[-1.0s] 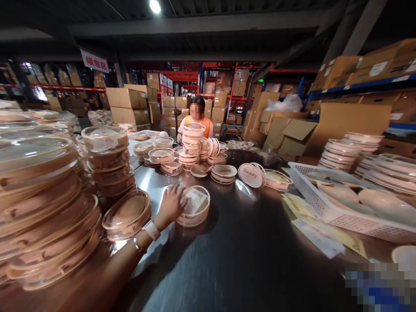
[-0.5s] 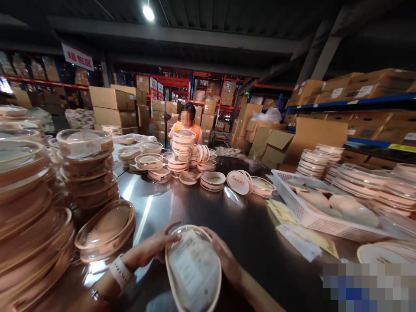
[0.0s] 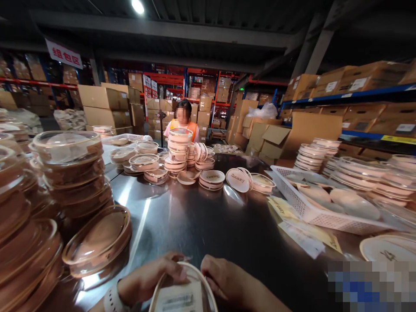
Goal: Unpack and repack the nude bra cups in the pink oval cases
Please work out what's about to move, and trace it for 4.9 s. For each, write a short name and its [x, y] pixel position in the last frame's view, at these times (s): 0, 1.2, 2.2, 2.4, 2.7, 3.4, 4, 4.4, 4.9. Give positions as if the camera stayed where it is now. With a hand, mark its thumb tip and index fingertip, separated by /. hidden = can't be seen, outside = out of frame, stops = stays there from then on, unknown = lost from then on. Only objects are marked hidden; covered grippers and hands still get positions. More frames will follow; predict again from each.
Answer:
pink oval case with clear lid: [183, 293] [199, 248] [181, 220] [198, 226] stops
pair of nude bra cups: hidden hidden [221, 226] [228, 218] [204, 253] [175, 254] [181, 268] [177, 279] [184, 297]
white printed sachet: [181, 297] [200, 251] [223, 229] [232, 223] [205, 248] [207, 254] [228, 222] [226, 220] [213, 217]
left hand: [182, 278]/[191, 268] [181, 237]/[183, 225] [164, 214]/[158, 205] [171, 230]/[171, 210] [186, 274]/[187, 227] [175, 227]/[172, 241] [175, 233]/[191, 244] [177, 233]/[178, 243] [185, 241]/[187, 260]
right hand: [203, 279]/[201, 280] [215, 233]/[208, 239] [231, 221]/[236, 228] [238, 224]/[239, 222] [216, 236]/[212, 241] [218, 241]/[214, 261] [233, 226]/[236, 222] [233, 225]/[234, 216] [216, 248]/[221, 220]

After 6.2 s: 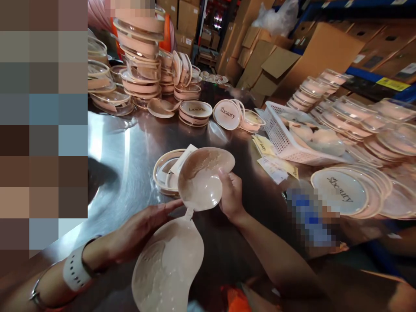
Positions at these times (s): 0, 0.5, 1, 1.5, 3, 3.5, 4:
pink oval case with clear lid: [174, 172] [174, 172] [174, 172] [174, 172] [174, 172] [174, 172] [177, 198]
pair of nude bra cups: [188, 215] [194, 205] [193, 203] [191, 202] [258, 143] [322, 117] [322, 117]
white printed sachet: [181, 166] [191, 155] [191, 156] [187, 157] hidden [226, 137] [224, 135]
right hand: [219, 167]/[215, 181] [226, 160]/[223, 173] [224, 162]/[222, 174] [221, 162]/[219, 174] [311, 139]/[295, 140] [239, 148]/[231, 150] [210, 172]/[198, 165]

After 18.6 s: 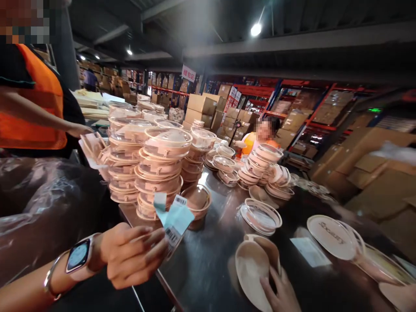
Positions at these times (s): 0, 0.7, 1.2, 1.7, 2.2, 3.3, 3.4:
bunch of light blue barcode labels: [174, 218] [195, 249] [198, 259] [197, 264] stops
left hand: [156, 258]/[160, 255] [169, 274]/[174, 272] [179, 260]/[181, 261] [178, 265]/[181, 261] [181, 255]/[180, 260] [177, 251]/[189, 249] [177, 250]/[190, 248]

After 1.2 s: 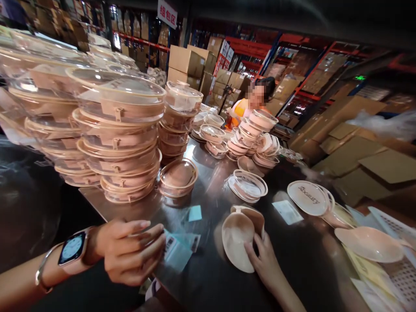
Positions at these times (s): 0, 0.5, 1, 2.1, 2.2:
bunch of light blue barcode labels: [179, 246] [178, 252] [174, 254] [173, 258] [173, 258]
left hand: [154, 253]/[158, 252] [153, 258]/[159, 250] [155, 249]/[156, 252] [151, 244]/[167, 241] [151, 243]/[167, 240]

